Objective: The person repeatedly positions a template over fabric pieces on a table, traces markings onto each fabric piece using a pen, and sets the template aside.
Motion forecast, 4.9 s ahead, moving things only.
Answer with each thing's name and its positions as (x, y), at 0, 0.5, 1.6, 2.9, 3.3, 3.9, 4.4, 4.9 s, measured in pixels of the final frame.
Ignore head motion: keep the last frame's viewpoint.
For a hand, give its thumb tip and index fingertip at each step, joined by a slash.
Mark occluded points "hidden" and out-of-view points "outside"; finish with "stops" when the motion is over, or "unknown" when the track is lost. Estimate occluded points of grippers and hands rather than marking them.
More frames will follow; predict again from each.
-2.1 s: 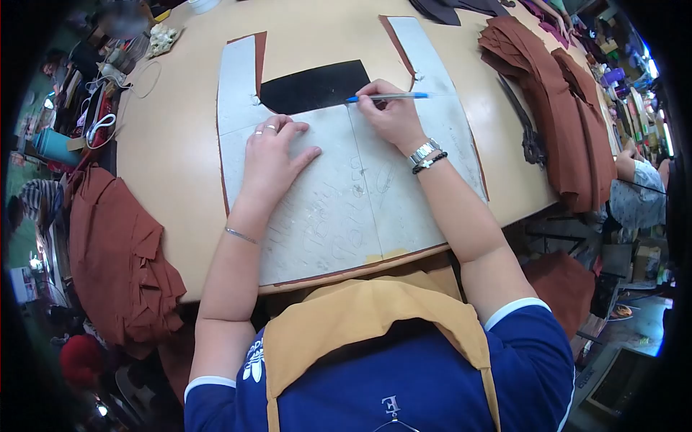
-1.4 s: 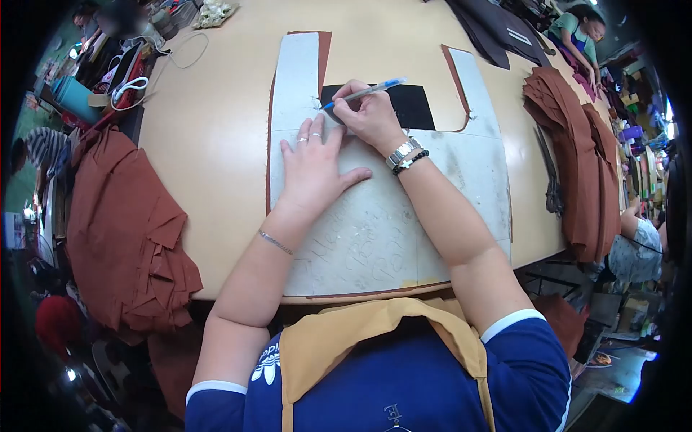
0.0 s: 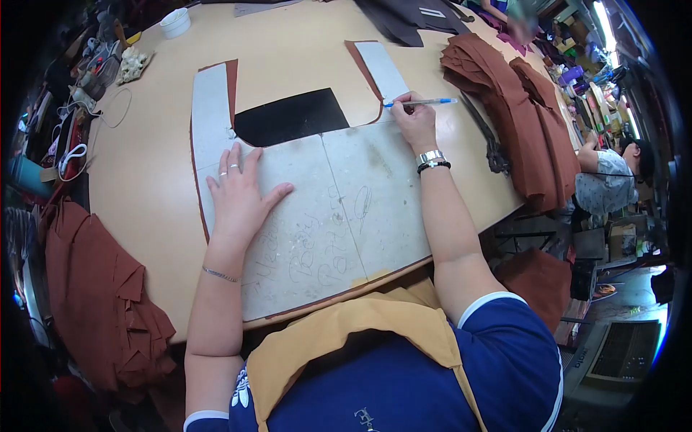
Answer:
blue ballpoint pen: (419, 103) (443, 164) (506, 177) (418, 170) (418, 171) (417, 176) (418, 175) (433, 176)
white U-shaped cardboard template: (341, 197) (341, 197) (503, 117) (476, 102) stops
rust-brown U-shaped fabric piece: (362, 288) (362, 288) (343, 198) outside (207, 403) hidden hidden hidden
rust-brown U-shaped fabric piece: hidden hidden hidden hidden hidden (84, 286) (86, 299) (239, 209)
left hand: (285, 186)/(254, 151) (285, 194)/(259, 155) (221, 185)/(214, 184) unknown
right hand: (393, 103)/(396, 103) (437, 155)/(442, 146) (493, 157)/(520, 144) (397, 168)/(398, 145) (399, 166)/(400, 144) (400, 171)/(402, 149) (400, 171)/(404, 150) (414, 164)/(414, 150)

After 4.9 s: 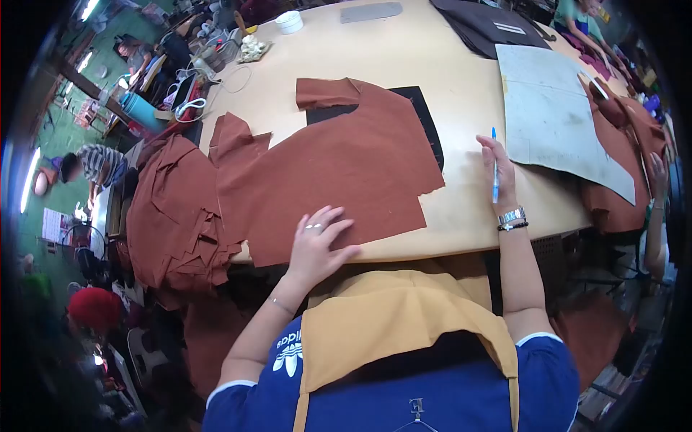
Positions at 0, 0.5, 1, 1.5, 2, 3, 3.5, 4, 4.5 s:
blue ballpoint pen: (495, 165) (395, 220) (389, 211) (564, 138) (527, 166) (488, 193) (344, 133) (348, 140) (342, 131)
rust-brown U-shaped fabric piece: (330, 173) (326, 175) (332, 164) (364, 196) outside (388, 184) stops
left hand: (354, 243)/(348, 222) (342, 233)/(333, 225) (335, 224)/(335, 217) (228, 190)/(230, 179) outside (333, 189)/(328, 178) (342, 150)/(323, 112) stops
right hand: (479, 152)/(480, 140) (378, 237)/(379, 210) (383, 214)/(377, 200) (518, 126)/(510, 110) outside (464, 199)/(471, 177) (328, 140)/(335, 115) (328, 144)/(333, 121) (325, 138)/(330, 114)

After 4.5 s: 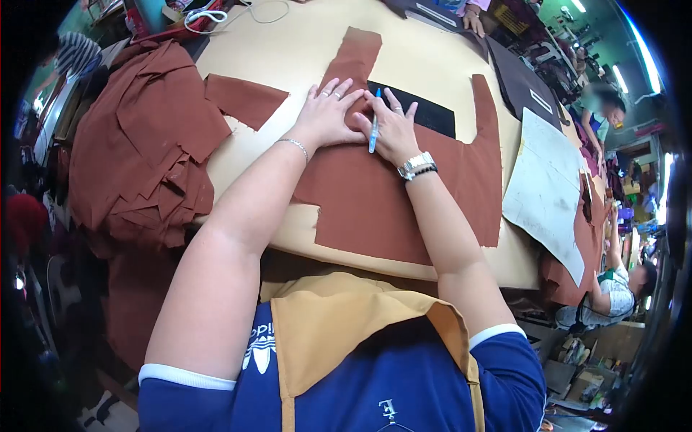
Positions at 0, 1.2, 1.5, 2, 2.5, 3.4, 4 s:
blue ballpoint pen: (375, 121) (423, 200) (421, 204) (426, 171) (427, 166) (468, 207) (477, 230)
right hand: (356, 120)/(368, 97) (400, 205)/(418, 181) (397, 213)/(416, 178) (408, 169)/(432, 147) (401, 169)/(420, 143) (448, 207)/(473, 189) (461, 229)/(485, 214)

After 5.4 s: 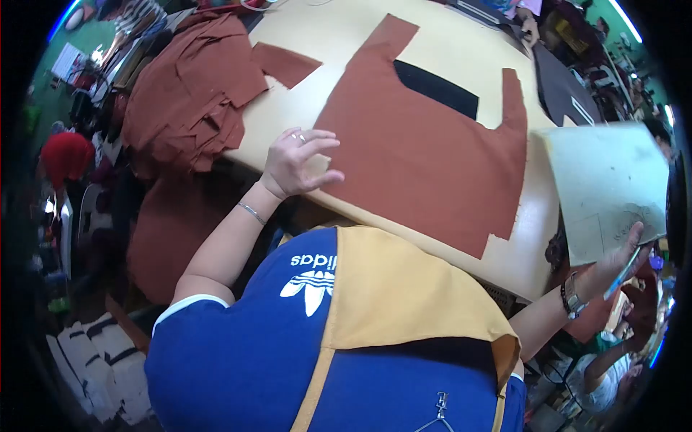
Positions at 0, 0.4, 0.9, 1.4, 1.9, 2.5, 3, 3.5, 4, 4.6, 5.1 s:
blue ballpoint pen: (624, 272) hidden hidden hidden hidden (625, 272) (628, 260) (581, 207) (523, 217) (520, 215) (518, 213)
white U-shaped cardboard template: (605, 189) (500, 160) (518, 165) (539, 171) (561, 179) (531, 177) (519, 161) (451, 135) (424, 162) (424, 158) (425, 154)
rust-brown U-shaped fabric piece: (424, 160) (424, 160) (400, 141) (428, 165) (403, 156) (398, 148) (380, 143) (397, 228) stops
left hand: (339, 180)/(333, 143) (402, 81)/(420, 80) (405, 112)/(408, 97) (356, 146)/(338, 133) (377, 99)/(384, 94) (347, 137)/(343, 121) (359, 137)/(351, 129) (333, 90)/(364, 99) (337, 124)/(333, 107) (342, 119)/(331, 93) (340, 117)/(330, 95)
right hand: (640, 224)/(647, 219) (626, 252)/(632, 224) unknown

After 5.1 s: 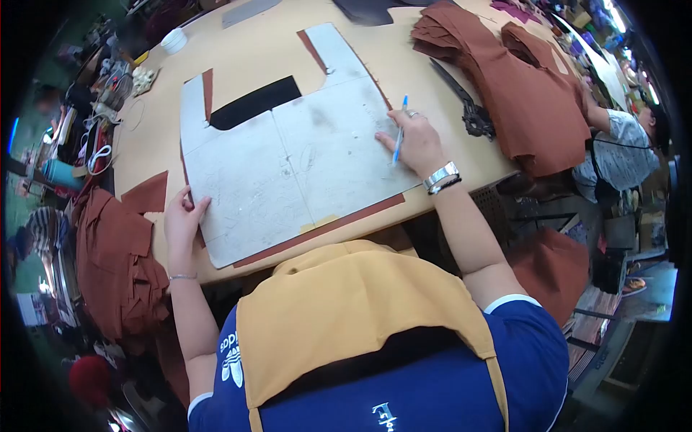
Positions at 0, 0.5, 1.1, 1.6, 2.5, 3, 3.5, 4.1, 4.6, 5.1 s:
blue ballpoint pen: (400, 131) (413, 150) (424, 148) (426, 148) (428, 147) (450, 139) (313, 92) (296, 100) (234, 100) (225, 106)
left hand: (206, 200)/(189, 189) (204, 201)/(186, 189) (203, 199)/(188, 189) (203, 203)/(191, 189) outside (263, 133)/(254, 112) (266, 139)/(258, 118) (252, 148)/(245, 134) (248, 156)/(223, 134) unknown
right hand: (383, 134)/(393, 116) (402, 147)/(401, 134) (407, 146)/(406, 132) (404, 149)/(402, 133) (406, 143)/(405, 132) (441, 122)/(432, 116) (290, 99)/(290, 99) (276, 108)/(278, 108) (218, 115)/(220, 113) (213, 120)/(216, 119)

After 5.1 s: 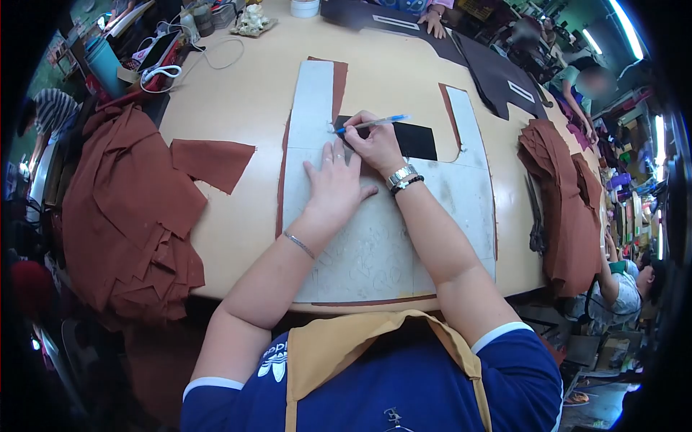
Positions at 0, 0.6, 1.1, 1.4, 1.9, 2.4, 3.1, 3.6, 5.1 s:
blue ballpoint pen: (371, 123) (494, 157) (490, 156) (511, 189) (512, 251) (527, 252) (537, 249) (583, 269) (471, 230)
white U-shaped cardboard template: (389, 221) (389, 221) (389, 221) (389, 221) (408, 232) (408, 236) (413, 236) (557, 202) (550, 204)
rust-brown U-shaped fabric piece: (378, 301) (378, 301) (378, 301) (378, 301) (378, 301) (378, 301) (378, 301) (400, 223) hidden
right hand: (349, 128)/(349, 128) (478, 149)/(477, 150) (471, 150)/(470, 152) (497, 169)/(494, 168) (495, 236)/(501, 227) (506, 239)/(510, 223) (517, 231)/(519, 218) (592, 242)/(606, 238) (459, 221)/(465, 204)

